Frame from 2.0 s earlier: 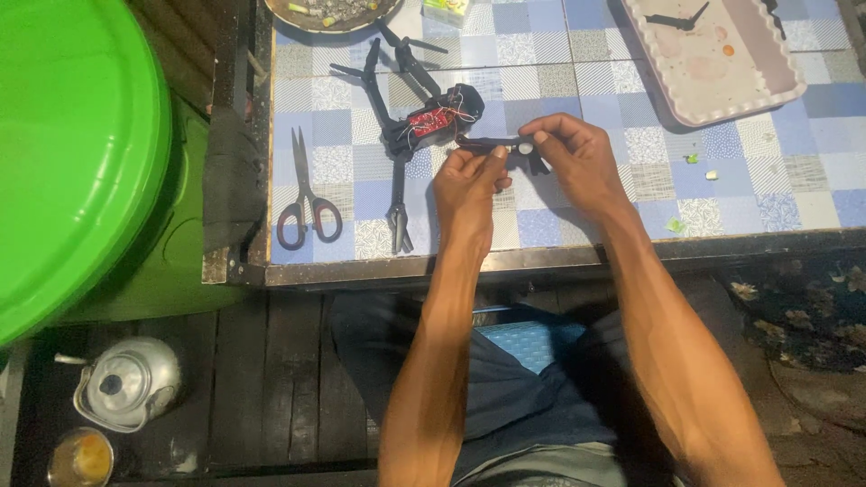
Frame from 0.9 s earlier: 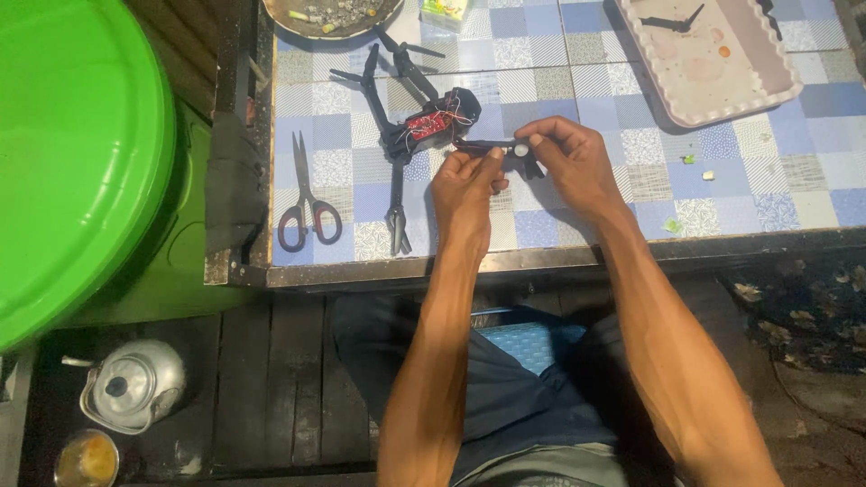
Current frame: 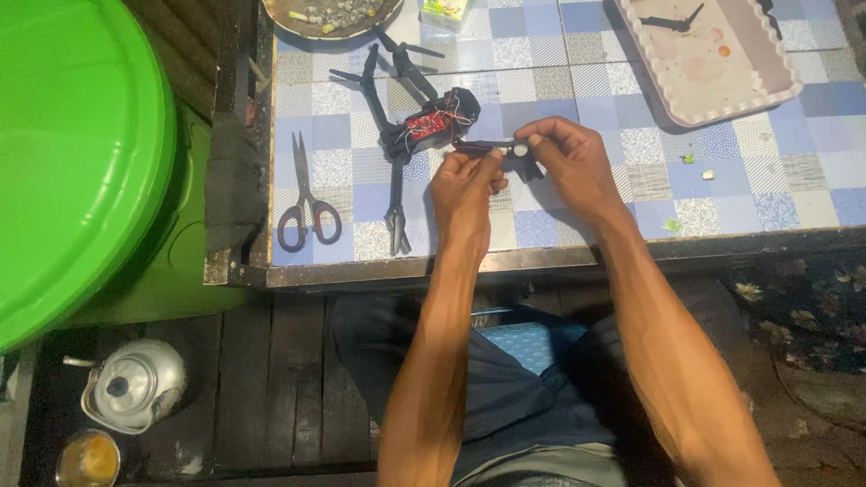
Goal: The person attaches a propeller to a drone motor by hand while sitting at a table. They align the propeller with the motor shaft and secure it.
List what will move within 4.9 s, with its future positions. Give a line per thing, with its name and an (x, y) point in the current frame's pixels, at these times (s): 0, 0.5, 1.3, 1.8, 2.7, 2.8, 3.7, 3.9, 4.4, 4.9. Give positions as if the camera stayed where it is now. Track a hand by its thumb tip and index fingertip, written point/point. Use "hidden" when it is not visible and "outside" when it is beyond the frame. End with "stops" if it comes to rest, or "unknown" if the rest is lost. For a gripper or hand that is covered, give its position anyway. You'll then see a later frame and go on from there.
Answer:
right hand: (529, 139)/(516, 140) (529, 138)/(516, 140) (529, 137)/(517, 139) (544, 133)/(533, 132) (537, 161)/(539, 150) (537, 162)/(539, 150) (538, 156)/(551, 134) (526, 162)/(533, 149) (513, 151)/(522, 148) (507, 146)/(520, 143)

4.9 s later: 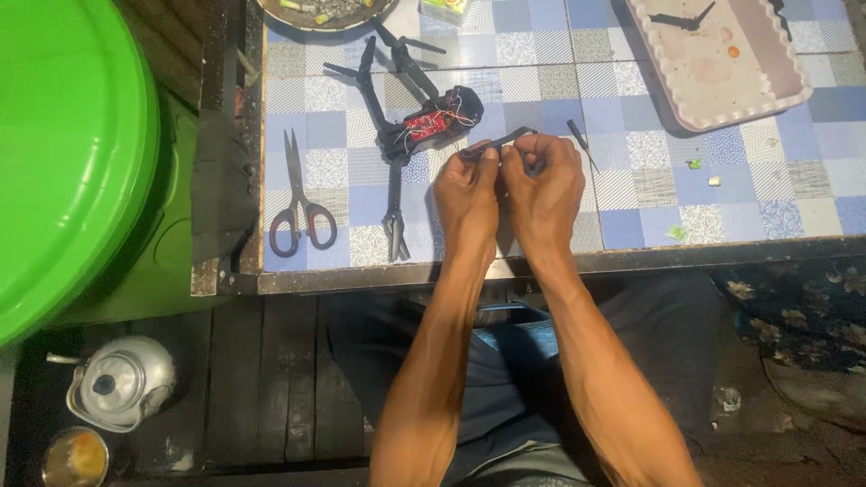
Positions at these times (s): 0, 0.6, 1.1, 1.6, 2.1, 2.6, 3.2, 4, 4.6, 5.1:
black drone arm with motor and propeller: (501, 142) (502, 143) (505, 144) (504, 147) (505, 149) (505, 151) (504, 153) stops
right hand: (509, 150)/(522, 147) (518, 148)/(523, 150) (536, 170)/(534, 151) (544, 169)/(547, 152) (559, 169)/(570, 137) (521, 167)/(527, 140) stops

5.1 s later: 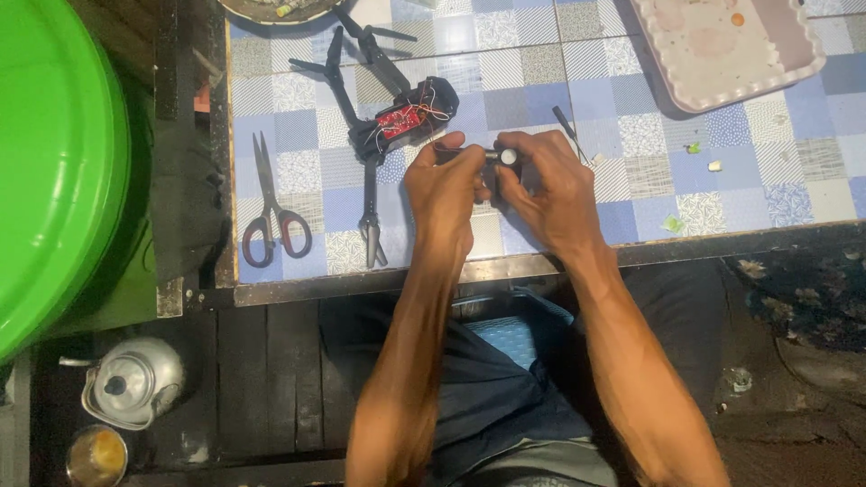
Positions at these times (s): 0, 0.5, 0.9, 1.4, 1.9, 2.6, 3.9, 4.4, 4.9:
right hand: (499, 170)/(502, 137) (499, 175)/(500, 140) (500, 172)/(501, 138) (500, 168)/(503, 136) (501, 167)/(504, 136) (499, 171)/(501, 138) (512, 158)/(509, 134) (511, 153)/(512, 131) (737, 152)/(738, 135)

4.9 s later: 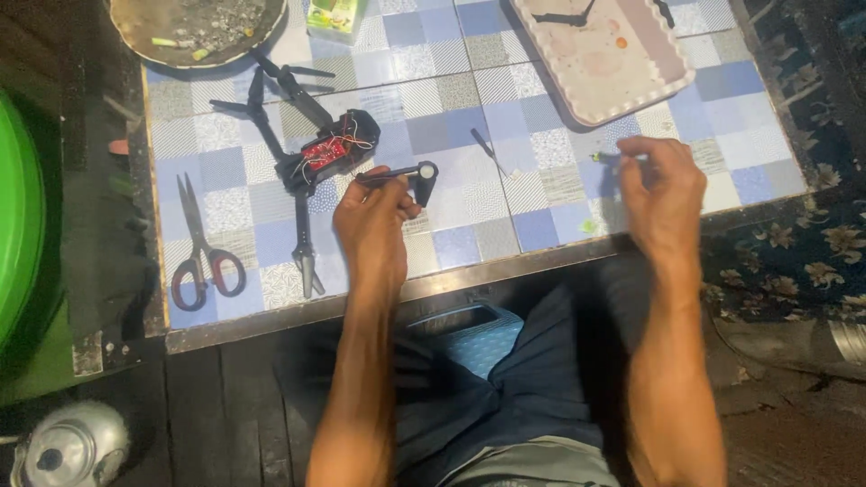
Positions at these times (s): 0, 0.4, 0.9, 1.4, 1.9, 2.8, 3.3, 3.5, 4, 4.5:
small green and white piece: (610, 168) (609, 166) (429, 166) (407, 176) stops
right hand: (628, 158)/(626, 144) (616, 169)/(616, 159) (439, 170)/(434, 151) (422, 182)/(410, 166) (422, 183)/(407, 165) (421, 181)/(413, 171) (422, 176)/(419, 169) stops

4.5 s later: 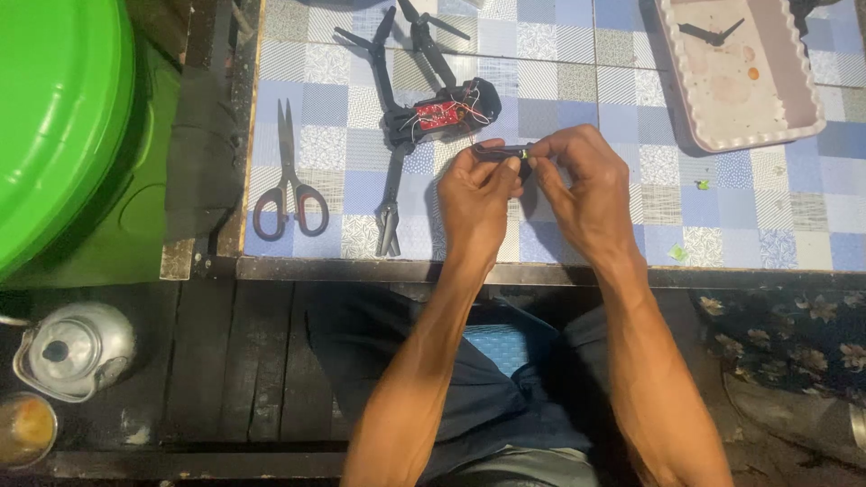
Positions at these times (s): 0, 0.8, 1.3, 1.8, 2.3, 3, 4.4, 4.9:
small green and white piece: (524, 154) (723, 182) hidden hidden hidden hidden hidden (653, 182)
tiny white piece: hidden (617, 183) (617, 183) (615, 182) (602, 168) (565, 178) (561, 173) (562, 186)
right hand: (534, 160)/(537, 150) (723, 188)/(729, 177) (633, 193)/(635, 178) (631, 190)/(632, 173) (609, 171)/(610, 158) (575, 180)/(572, 171) (576, 177)/(573, 171) (569, 195)/(567, 185)

